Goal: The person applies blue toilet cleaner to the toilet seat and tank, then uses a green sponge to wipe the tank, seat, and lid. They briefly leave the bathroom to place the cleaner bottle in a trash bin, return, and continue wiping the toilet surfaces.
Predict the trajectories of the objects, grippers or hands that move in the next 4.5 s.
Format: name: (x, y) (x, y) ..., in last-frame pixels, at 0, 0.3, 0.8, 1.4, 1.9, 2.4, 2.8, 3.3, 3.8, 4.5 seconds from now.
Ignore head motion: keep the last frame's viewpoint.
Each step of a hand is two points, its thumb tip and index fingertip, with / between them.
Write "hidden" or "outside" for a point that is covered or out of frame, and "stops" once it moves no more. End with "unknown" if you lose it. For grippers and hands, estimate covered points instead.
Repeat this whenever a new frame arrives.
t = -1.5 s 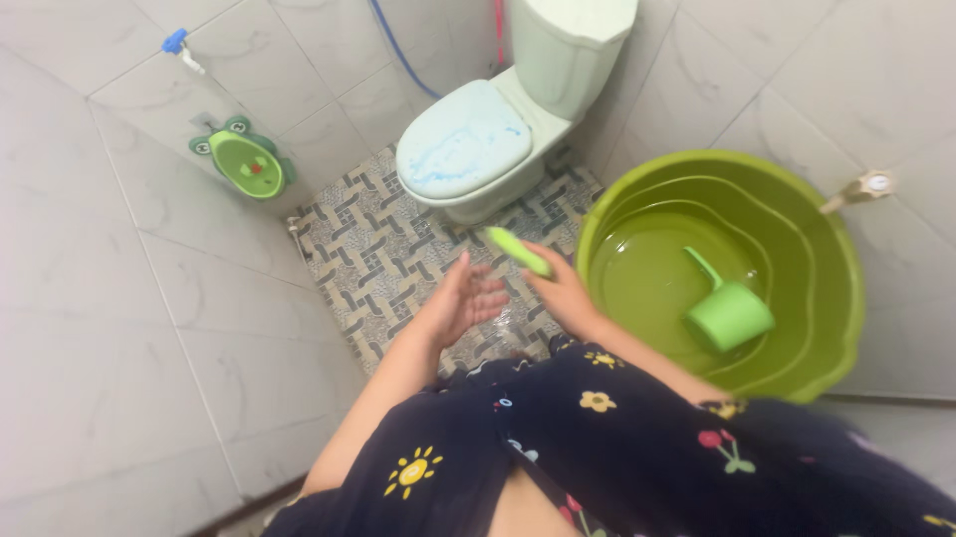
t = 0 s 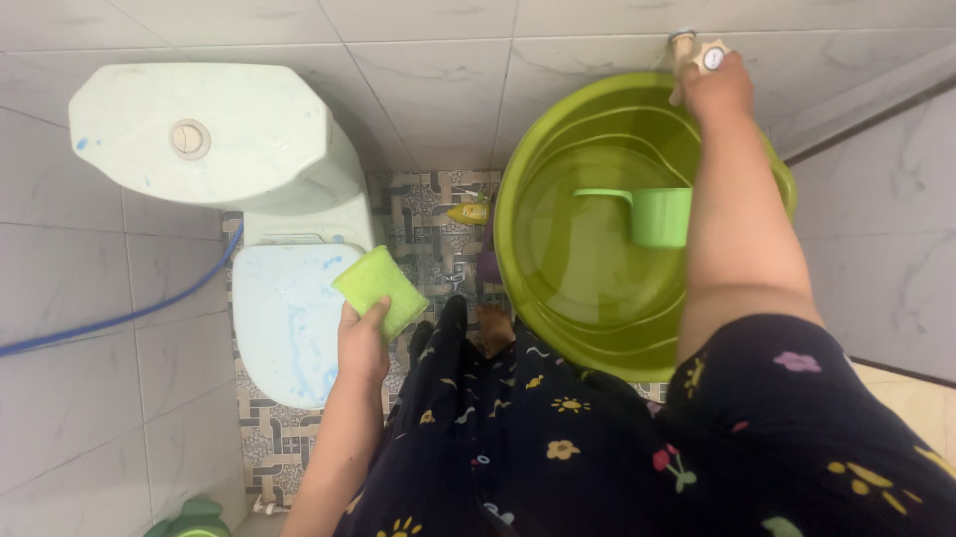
green sponge: (379, 291) (376, 288) (367, 273) (399, 216) (402, 233) (430, 223) (409, 262) (407, 240) (394, 219) (374, 229)
green plastic water dipper: (660, 216) (660, 216) (660, 216) (660, 216) (660, 216) (660, 216) (672, 216) (586, 200) (497, 189) (358, 166)
left hand: (384, 300)/(375, 282) (378, 296)/(369, 279) (370, 280)/(361, 266) (398, 225)/(391, 207) (391, 235)/(391, 223) (432, 231)/(423, 214) (409, 266)/(400, 253) (406, 245)/(395, 231) (387, 225)/(360, 208) (370, 225)/(351, 216)
right hand: (690, 65)/(720, 63) (715, 84)/(727, 50) (579, 263)/(582, 264) (433, 207)/(424, 195) (570, 255)/(562, 256) (500, 216)/(491, 212) (634, 189)/(621, 190) (573, 239)/(576, 239) (511, 257)/(513, 240) (406, 220)/(410, 196)

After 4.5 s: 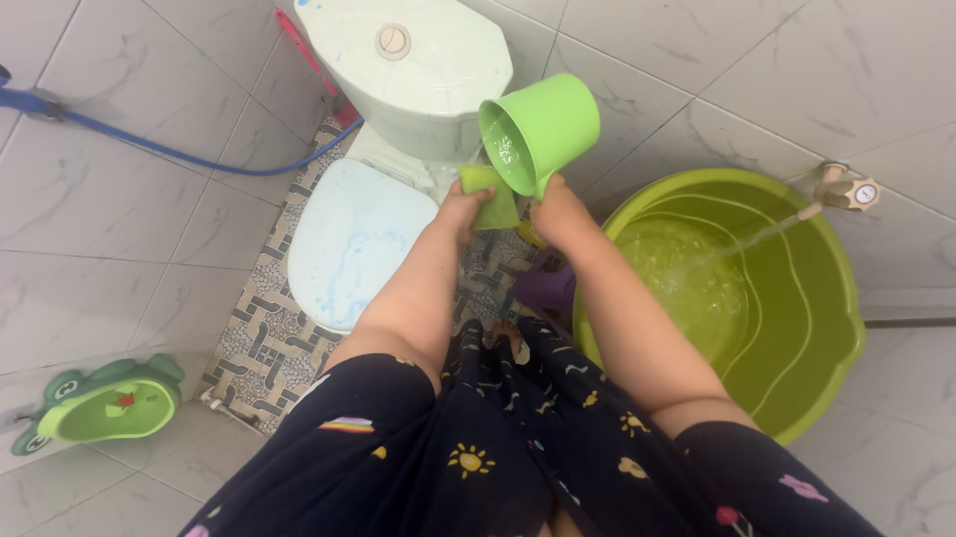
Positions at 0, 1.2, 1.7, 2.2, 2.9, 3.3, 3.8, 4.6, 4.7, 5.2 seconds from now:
green sponge: (488, 197) (458, 258) (513, 258) (538, 213) (515, 100) (448, 46) (471, 34) (460, 82) (472, 71) (452, 53)
green plastic water dipper: (539, 133) (672, 335) (672, 335) (672, 335) (672, 335) hidden hidden hidden hidden hidden
left hand: (491, 192)/(473, 177) (449, 254)/(454, 255) (469, 258)/(460, 264) (291, 455)/(284, 462) (306, 421)/(309, 422) (299, 313)/(293, 307) (421, 75)/(406, 35) (394, 75)/(401, 59) (392, 72)/(396, 56) (361, 68)/(371, 33)
right hand: (539, 200)/(548, 183) (632, 285)/(652, 272) (514, 254)/(505, 247) (528, 193)/(543, 208) (502, 103)/(534, 90) (452, 63)/(452, 46) (477, 51)/(473, 37) (466, 105)/(456, 84) (475, 86)/(470, 63) (457, 75)/(445, 53)

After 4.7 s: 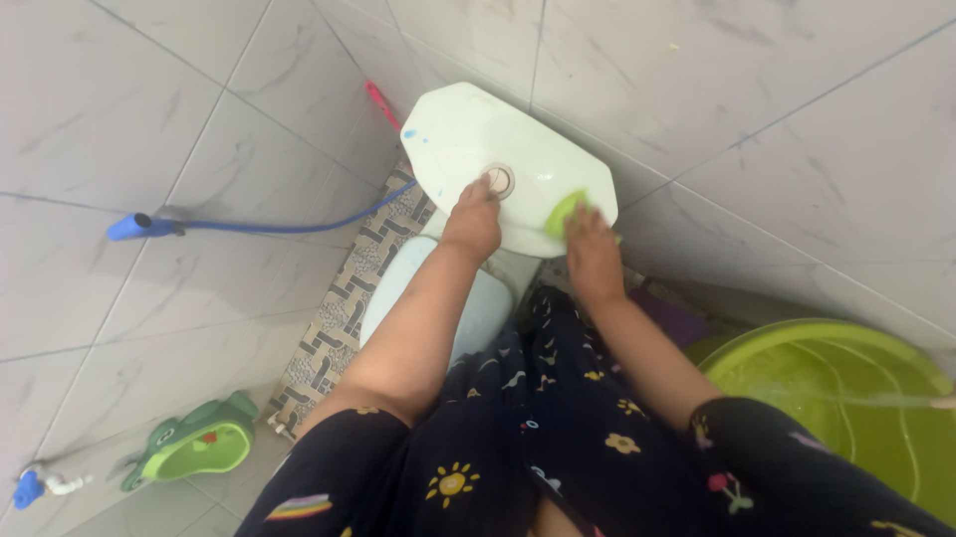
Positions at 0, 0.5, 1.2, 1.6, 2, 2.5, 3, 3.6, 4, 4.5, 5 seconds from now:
green sponge: (569, 215) (551, 201) (478, 143) (461, 102) (473, 96) (452, 90) (430, 98) (425, 186) (420, 139) (419, 194) (418, 137)
left hand: (486, 210)/(491, 189) (458, 216)/(470, 179) (490, 226)/(489, 197) (500, 235)/(489, 196) (500, 239)/(486, 197) (501, 241)/(481, 194) (505, 242)/(481, 195) (489, 252)/(491, 228) (410, 269)/(405, 242) (399, 281)/(381, 251) (374, 318)/(354, 291)
right hand: (571, 230)/(568, 207) (554, 222)/(544, 199) (500, 166)/(482, 150) (472, 127)/(462, 107) (475, 120)/(467, 100) (457, 110)/(449, 94) (445, 112)/(432, 102) (439, 187)/(423, 187) (441, 157)/(427, 147) (427, 192)/(420, 178) (426, 163)/(426, 157)

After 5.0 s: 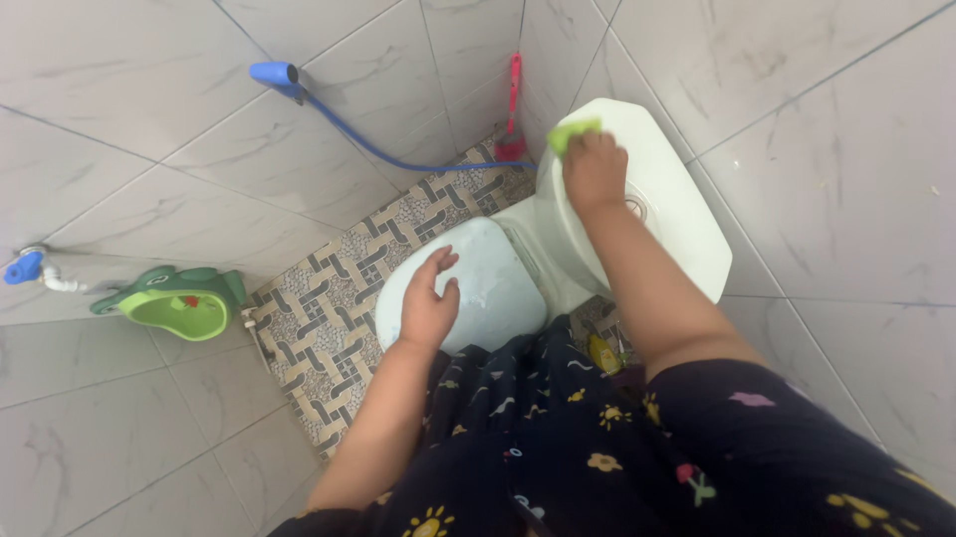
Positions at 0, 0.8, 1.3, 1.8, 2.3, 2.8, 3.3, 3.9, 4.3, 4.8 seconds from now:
green sponge: (575, 136) (581, 149) (661, 167) (591, 177) (665, 232) (658, 213) (645, 188) (646, 193) (636, 186) (641, 192)
left hand: (453, 281)/(448, 247) (477, 269)/(475, 235) (482, 273)/(481, 239) (500, 257)/(501, 221) (488, 274)/(489, 239) (503, 280)/(509, 246) (586, 264)/(601, 231) (590, 261)/(561, 199) (582, 259)/(556, 209) (585, 260)/(557, 207)
right hand: (568, 163)/(571, 158) (589, 164)/(591, 152) (651, 178)/(650, 173) (585, 200)/(582, 191) (640, 248)/(643, 240) (652, 240)/(649, 227) (647, 228)/(638, 203) (654, 226)/(639, 207) (645, 218)/(635, 199) (644, 223)/(637, 204)

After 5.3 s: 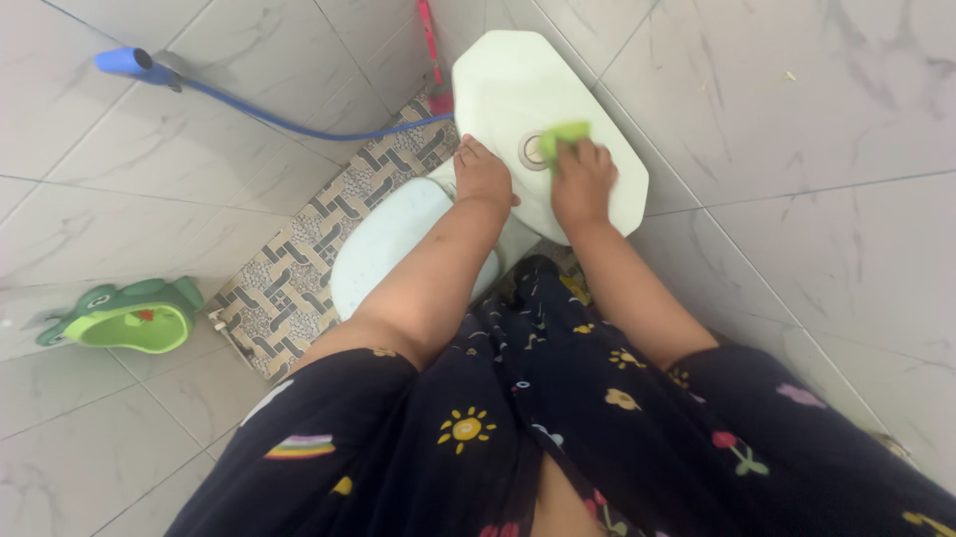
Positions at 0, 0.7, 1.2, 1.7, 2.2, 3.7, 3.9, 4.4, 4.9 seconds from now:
green sponge: (565, 140) (548, 190) (549, 174) (565, 173) (570, 162) (570, 212) (602, 150) (628, 151) (649, 178)
left hand: (513, 202)/(476, 153) (515, 201)/(474, 145) (515, 200)/(478, 151) (515, 202)/(474, 145) stops
right hand: (561, 172)/(556, 149) (542, 214)/(534, 190) (545, 202)/(538, 178) (560, 200)/(558, 174) (573, 187)/(560, 162) (564, 238)/(568, 207) (578, 181)/(591, 151) (623, 176)/(641, 155) (642, 191)/(640, 183)

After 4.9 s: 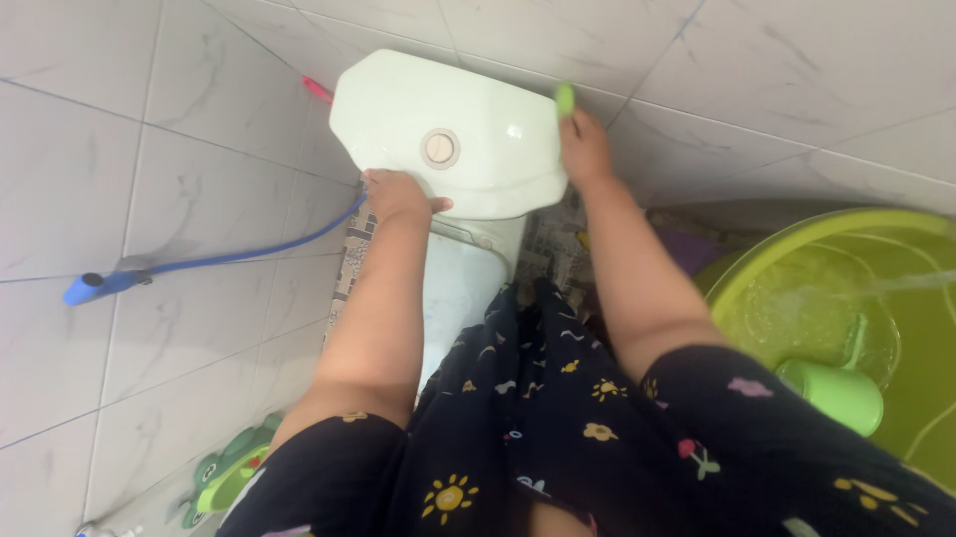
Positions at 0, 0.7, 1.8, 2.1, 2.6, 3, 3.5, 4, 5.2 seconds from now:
green sponge: (565, 101) (586, 155) (543, 208) (539, 177) (538, 189) (572, 130) (463, 66) (341, 82) (462, 210)
left hand: (450, 205)/(383, 175) (450, 204)/(390, 179) (449, 183)/(401, 191) (452, 197)/(401, 190) (452, 198)/(408, 183) (455, 198)/(406, 181) (458, 196)/(398, 176) (459, 196)/(383, 167) (354, 416)/(332, 405)
right hand: (565, 118)/(562, 111) (570, 168)/(592, 153) (511, 209)/(543, 201) (522, 194)/(547, 169) (519, 210)/(539, 183) (576, 148)/(582, 132) (475, 79)/(479, 73) (352, 89)/(355, 91) (482, 237)/(476, 229)

